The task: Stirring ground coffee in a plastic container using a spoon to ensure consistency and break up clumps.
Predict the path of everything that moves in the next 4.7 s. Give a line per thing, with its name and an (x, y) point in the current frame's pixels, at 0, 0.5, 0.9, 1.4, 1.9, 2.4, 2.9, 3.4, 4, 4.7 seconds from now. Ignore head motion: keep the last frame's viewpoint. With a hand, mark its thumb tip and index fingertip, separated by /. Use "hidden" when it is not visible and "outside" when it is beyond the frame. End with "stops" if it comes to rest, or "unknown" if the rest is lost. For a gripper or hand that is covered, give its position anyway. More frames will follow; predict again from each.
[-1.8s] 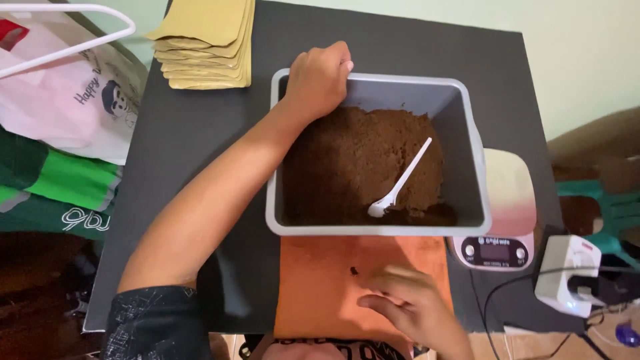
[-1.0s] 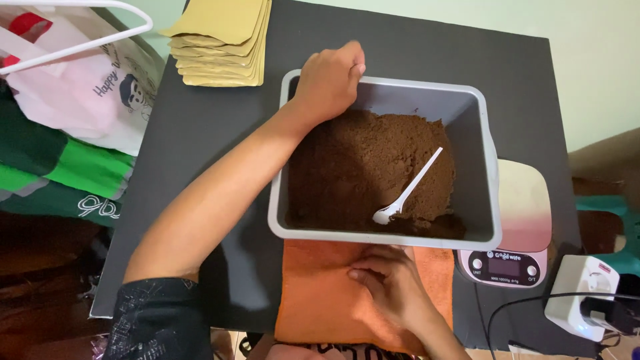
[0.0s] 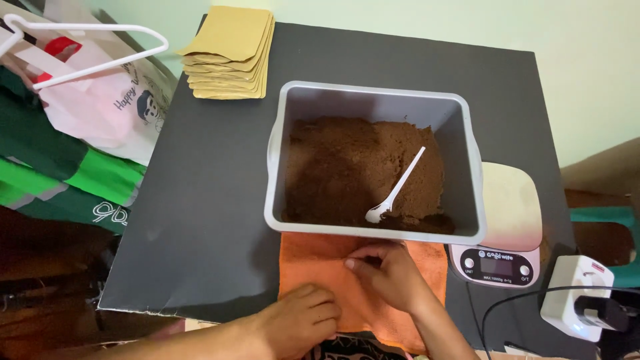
left hand: (339, 334)/(330, 327) (344, 346)/(345, 319) (350, 339)/(337, 329) (359, 333)/(343, 330) (359, 340)/(336, 336) (357, 347)/(340, 346) (359, 347)/(334, 345) (340, 340)/(331, 332) (341, 297)/(336, 294) (322, 80)/(307, 73)
right hand: (348, 262)/(347, 267) (355, 251)/(359, 265) (393, 263)/(390, 272) (409, 164)/(410, 164) (374, 285)/(397, 303) (365, 285)/(364, 281) (351, 295)/(344, 286) (384, 277)/(395, 248) (460, 230)/(459, 223) (411, 196)/(414, 199)

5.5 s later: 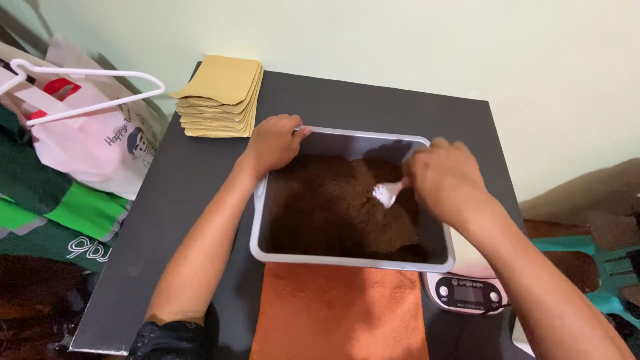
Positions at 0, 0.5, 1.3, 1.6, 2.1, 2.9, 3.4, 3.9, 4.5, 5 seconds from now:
white plastic spoon: (397, 188) (386, 174) (378, 198) (388, 181) (351, 200) (385, 177) (383, 190) (353, 211) (364, 199) (327, 168)
left hand: (306, 129)/(298, 131) (308, 130)/(299, 129) (305, 128)/(300, 130) (305, 128)/(299, 129) (306, 125)/(301, 130) (290, 115)/(292, 113) (290, 118)/(300, 121) (285, 116)/(299, 119) stops
right hand: (417, 178)/(418, 180) (402, 166)/(404, 168) (395, 181)/(395, 187) (400, 169)/(402, 180) (362, 182)/(369, 197) (399, 164)/(401, 171) (394, 178)/(393, 185) (367, 195)/(367, 210) (371, 187)/(373, 195) (346, 158)/(350, 169)

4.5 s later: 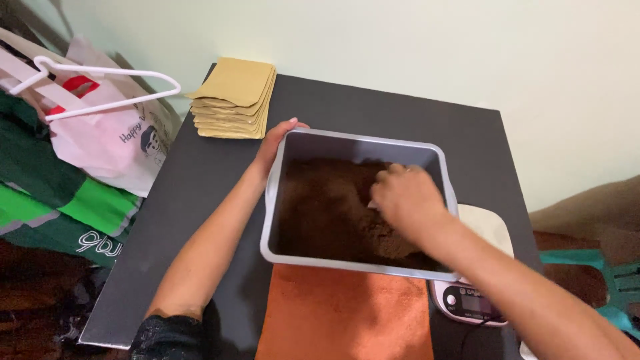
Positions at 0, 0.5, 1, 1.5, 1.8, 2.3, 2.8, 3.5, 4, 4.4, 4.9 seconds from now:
white plastic spoon: (373, 205) (337, 174) (320, 227) (340, 227) (361, 225) (346, 239) (365, 217) (386, 211) (378, 236) (390, 221) (397, 211)
left hand: (296, 121)/(309, 125) (295, 118)/(309, 126) (294, 118)/(309, 128) (293, 120)/(308, 134) (287, 124)/(300, 142) (289, 124)/(295, 150) (288, 122)/(296, 144) stops
right hand: (381, 194)/(382, 201) (357, 164)/(361, 176) (333, 219)/(337, 227) (351, 218)/(347, 221) (368, 219)/(365, 214) (362, 231)/(357, 235) (385, 207)/(375, 211) (408, 209)/(399, 207) (392, 230)/(385, 227) (408, 216)/(399, 213) (418, 207)/(411, 203)

